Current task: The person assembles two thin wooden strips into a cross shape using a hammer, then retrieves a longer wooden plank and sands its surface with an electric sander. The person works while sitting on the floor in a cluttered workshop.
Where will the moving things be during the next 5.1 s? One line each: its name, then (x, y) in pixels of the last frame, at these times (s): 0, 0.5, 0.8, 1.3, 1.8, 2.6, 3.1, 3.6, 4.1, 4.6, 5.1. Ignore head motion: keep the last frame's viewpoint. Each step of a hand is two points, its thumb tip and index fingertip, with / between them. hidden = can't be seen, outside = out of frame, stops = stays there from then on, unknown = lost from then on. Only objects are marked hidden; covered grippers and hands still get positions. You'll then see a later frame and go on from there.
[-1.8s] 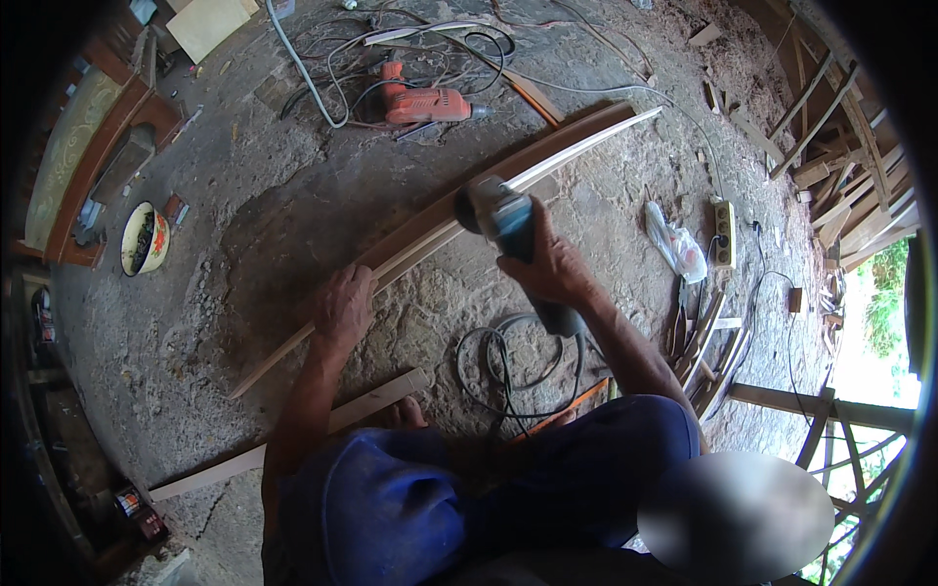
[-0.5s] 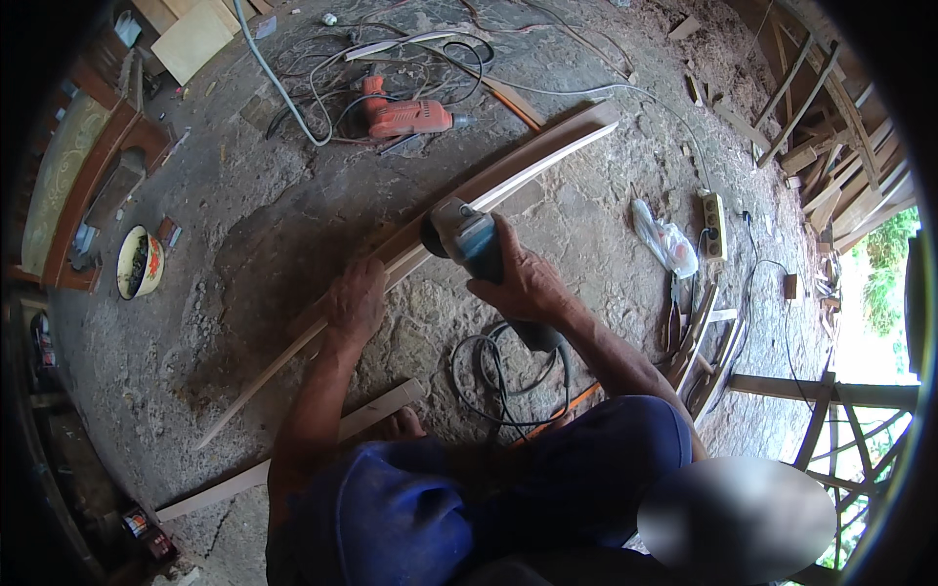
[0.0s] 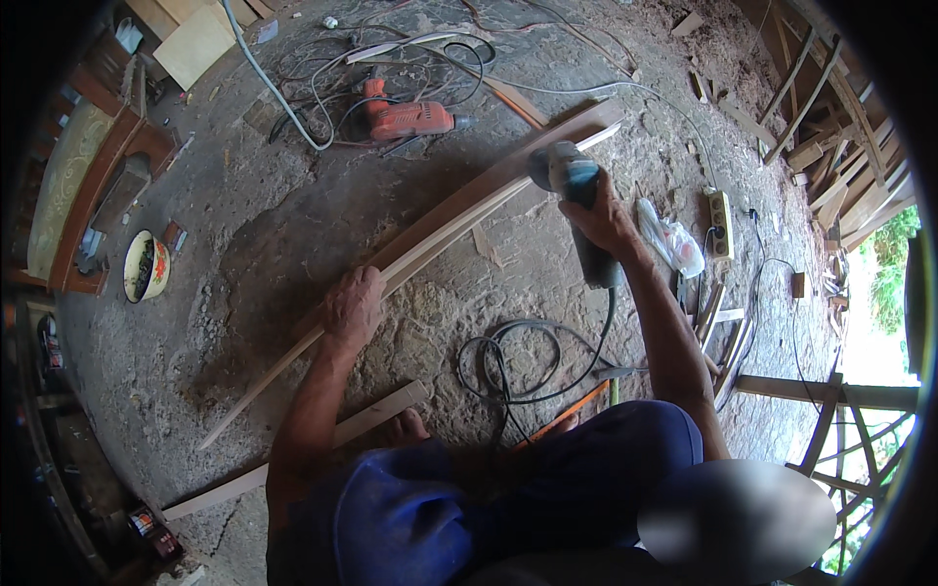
teal corded angle grinder sander: (580, 198) (545, 233) (506, 255) (541, 232) (601, 192) (639, 238) (616, 251) (607, 262) (602, 271) (593, 271) (531, 232)
long pale wooden strip: (407, 264) (390, 278) (397, 269) (404, 269) (398, 269) (394, 260) (388, 267) (376, 261) (374, 280) stops
left hand: (379, 286)/(370, 285) (377, 289)/(368, 287) (392, 277)/(382, 274) (389, 278)/(377, 277) (385, 280)/(374, 279) (385, 280)/(369, 258) (389, 283)/(378, 255) (377, 280)/(379, 270) (351, 310)/(365, 276) (336, 317)/(341, 291) (410, 260)/(404, 236)
right hand: (563, 207)/(596, 166) (529, 252)/(564, 195) (494, 280)/(524, 209) (527, 252)/(560, 191) (580, 198)/(612, 158) (632, 233)/(650, 212) (609, 257)/(624, 223) (595, 270)/(611, 227) (590, 281)/(605, 242) (579, 280)/(610, 237) (520, 252)/(551, 192)

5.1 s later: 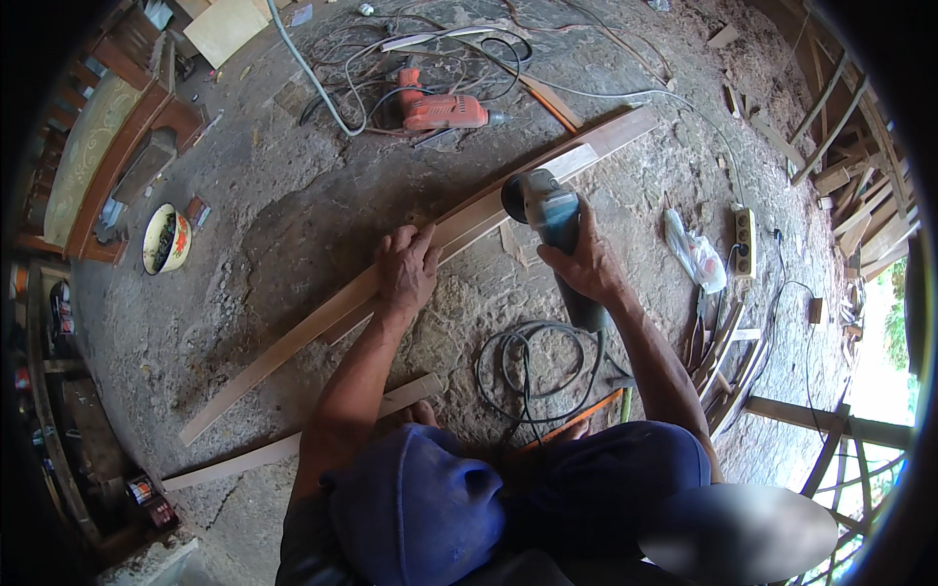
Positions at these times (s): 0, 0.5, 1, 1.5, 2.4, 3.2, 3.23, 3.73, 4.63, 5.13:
teal corded angle grinder sander: (558, 234) (554, 226) (609, 188) (597, 196) (549, 222) (586, 213) (586, 214) (524, 233) (585, 197) (503, 255)
left hand: (435, 252)/(431, 227) (434, 253)/(430, 229) (434, 253)/(428, 230) (433, 253)/(428, 230) (434, 253)/(430, 229) (381, 299)/(372, 276) (386, 295)/(377, 272) (400, 283)/(391, 259) stops
right hand: (546, 253)/(582, 196) (540, 240)/(578, 188) (594, 190)/(625, 167) (584, 205)/(616, 170) (533, 238)/(569, 182) (568, 222)/(601, 177) (569, 221)/(601, 177) (511, 248)/(544, 186) (564, 206)/(599, 164) (496, 276)/(525, 209)

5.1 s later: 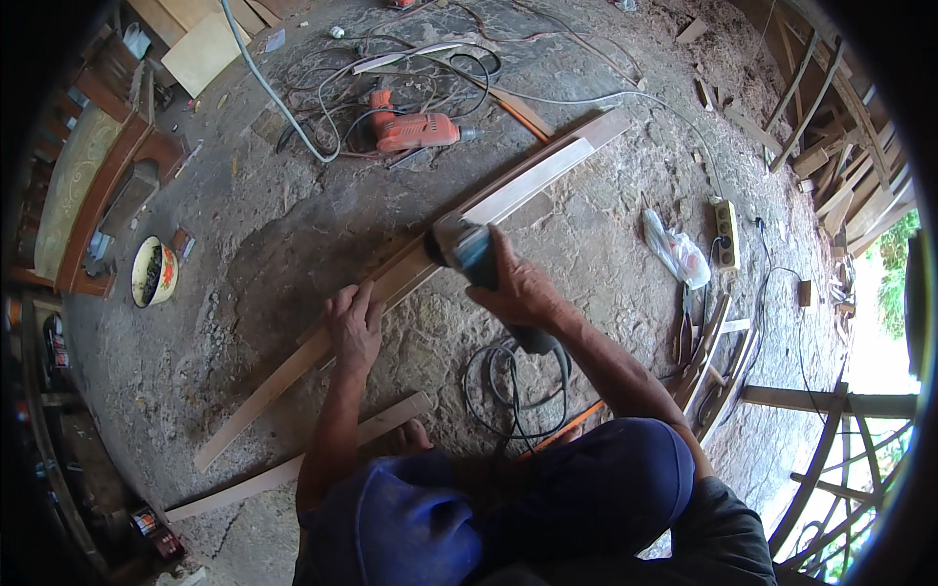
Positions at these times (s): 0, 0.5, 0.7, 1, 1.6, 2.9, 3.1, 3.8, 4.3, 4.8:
teal corded angle grinder sander: (482, 270) (564, 231) (547, 232) (548, 228) (462, 284) (529, 234) (582, 223) (555, 230) (531, 229) (452, 287)
long pale wooden strip: (390, 286) (402, 271) (395, 276) (407, 274) (400, 278) (443, 243) (460, 228) (447, 235) (452, 236) (455, 232)
left hand: (380, 303)/(371, 282) (399, 289)/(381, 263) (340, 329)/(326, 308) (372, 313)/(359, 294) (371, 314)/(359, 295) (363, 318)/(352, 300) (373, 305)/(364, 287) (334, 335)/(318, 318) (354, 326)/(339, 308) (354, 324)/(338, 307)
right hand: (477, 291)/(501, 222) (545, 241)/(581, 191) (532, 244)/(566, 194) (530, 241)/(563, 189) (453, 306)/(476, 233) (514, 252)/(552, 199) (563, 229)/(603, 194) (538, 241)/(572, 192) (514, 243)/(546, 186) (445, 310)/(465, 234)

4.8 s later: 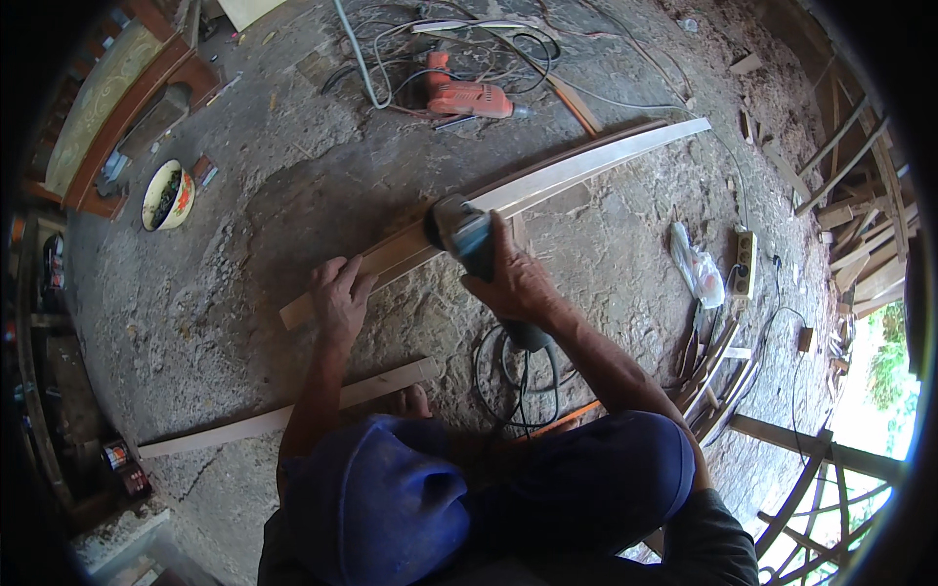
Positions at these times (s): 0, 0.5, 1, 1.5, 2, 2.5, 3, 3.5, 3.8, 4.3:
teal corded angle grinder sander: (482, 256) (575, 218) (617, 200) (580, 216) (500, 256) (523, 246) (481, 273) (418, 296) (384, 310) (436, 286)
long pale wooden strip: (492, 204) (500, 201) (516, 194) (524, 192) (526, 192) (526, 190) (514, 198) stops
left hand: (372, 278)/(359, 258) (371, 278)/(356, 259) (404, 260)/(395, 241) (369, 289)/(358, 267) (370, 289)/(361, 265) (371, 288)/(361, 265) (425, 308)/(427, 303) (420, 308)/(426, 296) (392, 326)/(398, 313) (443, 299)/(448, 294)
right hand: (471, 278)/(504, 207) (557, 227)/(596, 181) (599, 204)/(631, 179) (559, 224)/(596, 178) (484, 272)/(520, 207) (499, 259)/(541, 200) (468, 284)/(498, 217) (411, 320)/(435, 244) (384, 336)/(399, 259) (438, 309)/(459, 237)

